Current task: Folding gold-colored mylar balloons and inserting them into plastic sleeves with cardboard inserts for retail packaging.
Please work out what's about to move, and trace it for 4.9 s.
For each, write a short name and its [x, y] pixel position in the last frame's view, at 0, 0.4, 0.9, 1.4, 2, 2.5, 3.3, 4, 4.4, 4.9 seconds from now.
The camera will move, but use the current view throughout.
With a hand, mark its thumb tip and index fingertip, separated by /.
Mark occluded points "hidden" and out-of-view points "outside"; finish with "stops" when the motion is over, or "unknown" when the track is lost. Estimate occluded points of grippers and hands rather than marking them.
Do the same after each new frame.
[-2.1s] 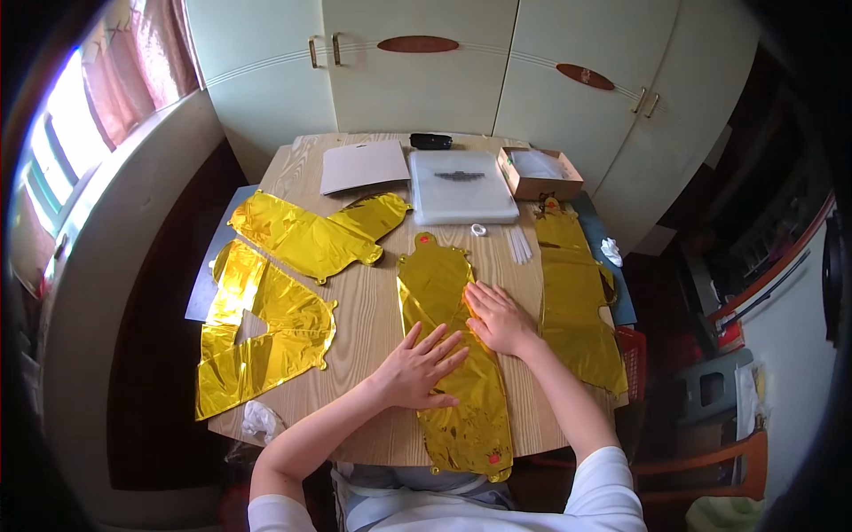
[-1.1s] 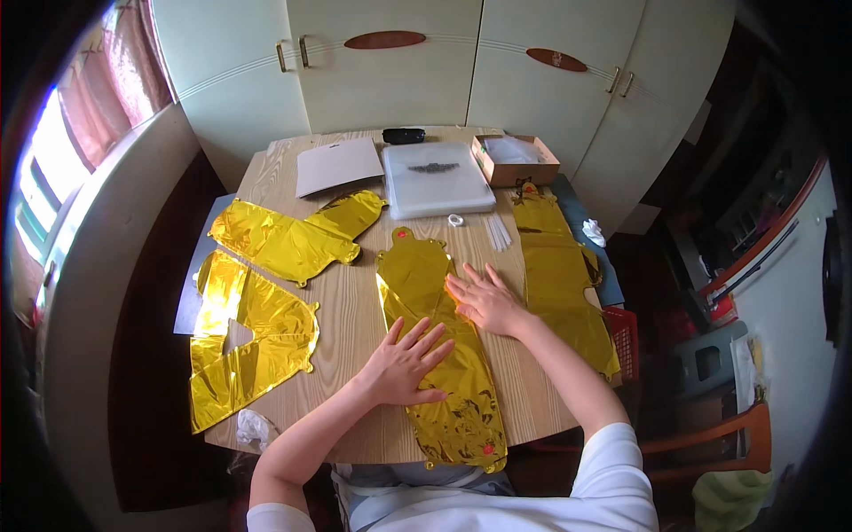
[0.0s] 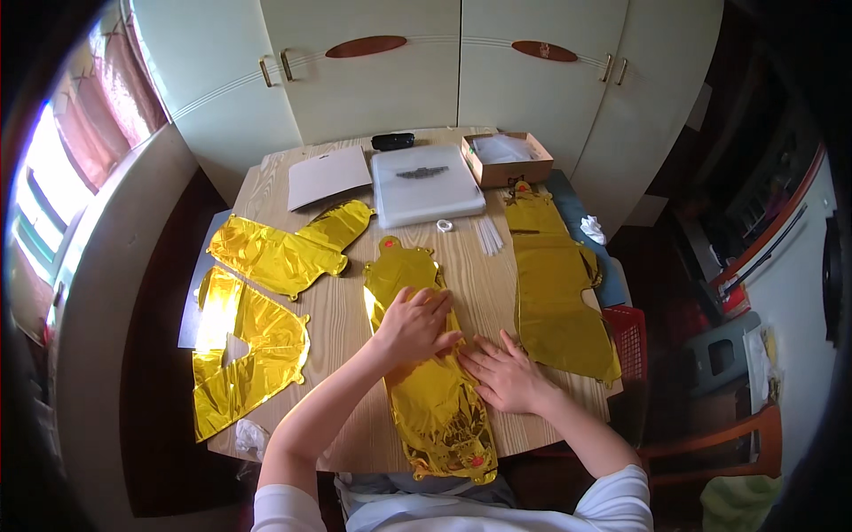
printed cardboard insert with plain back: [329, 176] [329, 176] [329, 176] [329, 173] [326, 171] [324, 175] [322, 174] [396, 331] [401, 330] [415, 332]
left hand: [459, 334]/[448, 295] [452, 305]/[436, 272] [351, 207]/[344, 193] [348, 194]/[344, 183] [337, 187]/[334, 188] [351, 197]/[344, 187] [340, 181]/[335, 184] [444, 379]/[442, 367] [391, 372]/[410, 351] [412, 375]/[432, 358]

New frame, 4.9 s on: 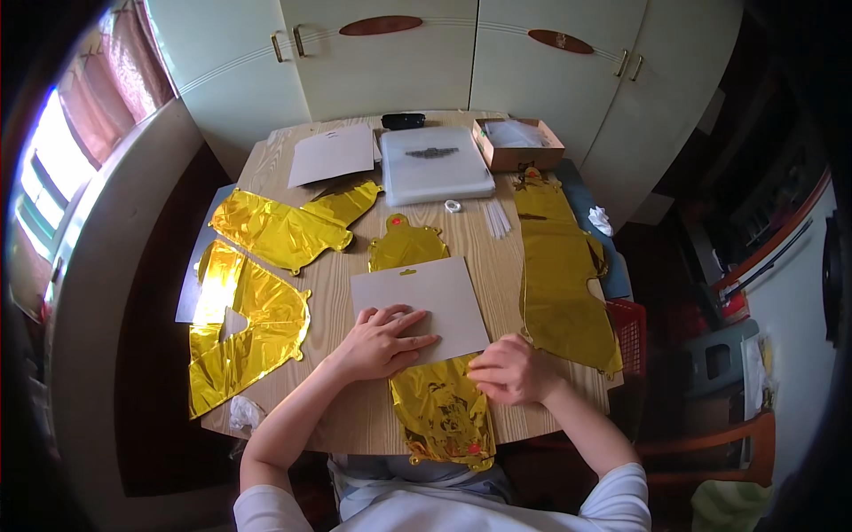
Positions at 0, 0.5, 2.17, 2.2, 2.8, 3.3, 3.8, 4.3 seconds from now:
long folded gold mylar balloon: [431, 366] [431, 366] [431, 366] [431, 366] [437, 366] [438, 366] [430, 330] [426, 317]
printed cardboard insert with plain back: [418, 311] [416, 311] [421, 310] [421, 310] [421, 310] [421, 310] [412, 294] [416, 314]
right hand: [481, 383]/[476, 377] [473, 343]/[463, 332] [498, 418]/[472, 380] [499, 427]/[472, 384] [481, 392]/[461, 385] [473, 380]/[457, 375] [459, 336]/[464, 333] [459, 382]/[472, 308]

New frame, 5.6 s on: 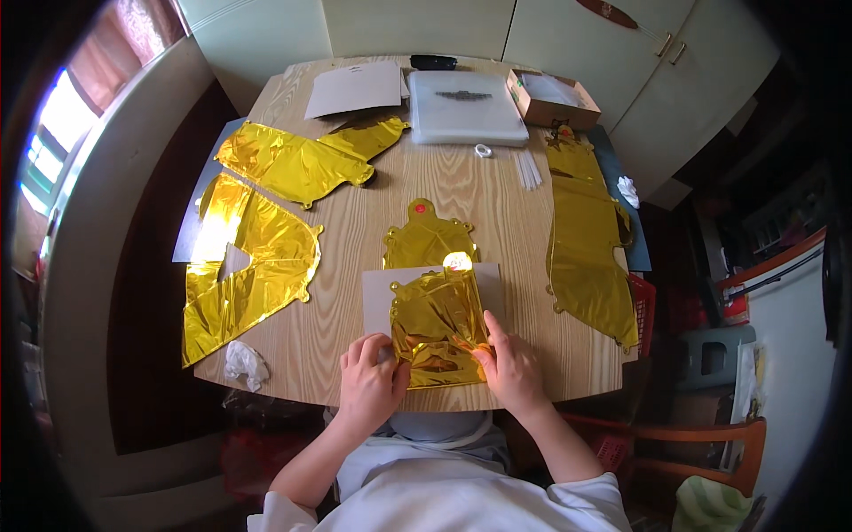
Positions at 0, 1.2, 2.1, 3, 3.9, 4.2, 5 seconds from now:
long folded gold mylar balloon: [437, 313] [435, 313] [436, 312] [436, 310] [437, 307] [438, 306] [430, 254]
left hand: [404, 368]/[394, 363] [462, 430]/[457, 373] [461, 431]/[460, 373] [470, 435]/[474, 368] unknown
right hand: [476, 354]/[487, 313] [483, 351]/[477, 321] [472, 374]/[501, 324] [484, 355]/[474, 330] [478, 275]/[494, 257] [486, 263]/[487, 253] [541, 362]/[530, 356]

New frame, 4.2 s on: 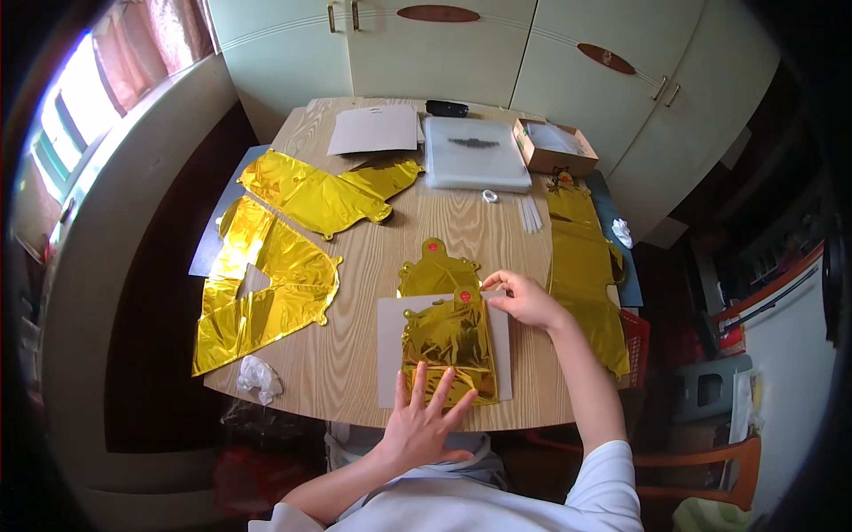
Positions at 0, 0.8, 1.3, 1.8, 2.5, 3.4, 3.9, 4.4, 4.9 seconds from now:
long folded gold mylar balloon: [446, 334] [441, 288] [441, 304] [440, 289] [440, 289] [442, 293] [441, 290] stops
printed cardboard insert with plain back: [443, 347] [445, 342] [439, 387] [461, 365] [442, 404] [446, 375] stops
left hand: [469, 454]/[474, 392] [468, 453]/[473, 397] [467, 456]/[468, 406] [455, 453]/[450, 392] [434, 432]/[444, 404] [458, 402]/[460, 367] unknown
right hand: [489, 299]/[490, 290] [538, 381]/[528, 375] [488, 451]/[476, 413] [482, 419]/[472, 390] [460, 460]/[441, 438] [473, 309]/[468, 286] [471, 286]/[478, 254] [464, 295]/[468, 291] [470, 310]/[474, 295]

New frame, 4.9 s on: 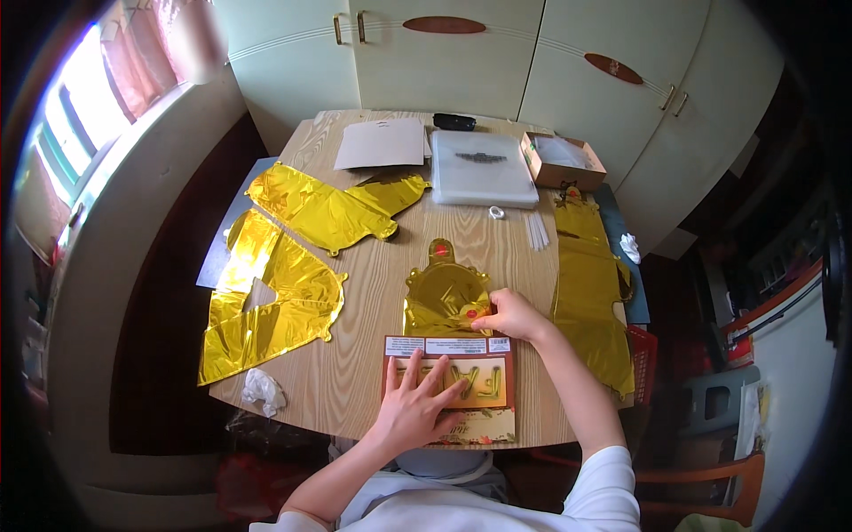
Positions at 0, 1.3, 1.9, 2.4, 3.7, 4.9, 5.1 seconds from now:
long folded gold mylar balloon: [446, 303] [446, 369] [458, 368] [460, 369] [450, 378] stops
left hand: [461, 417]/[464, 382] [430, 413]/[431, 387] [455, 381]/[445, 336] [457, 385]/[446, 339] [437, 386]/[420, 341] [456, 369]/[473, 333] [454, 366]/[474, 333]
right hand: [475, 328]/[479, 312] [477, 379]/[469, 373] [476, 385]/[469, 371] [464, 448]/[464, 399] [459, 383]/[478, 339] [473, 405]/[494, 342] [458, 410]/[476, 359]

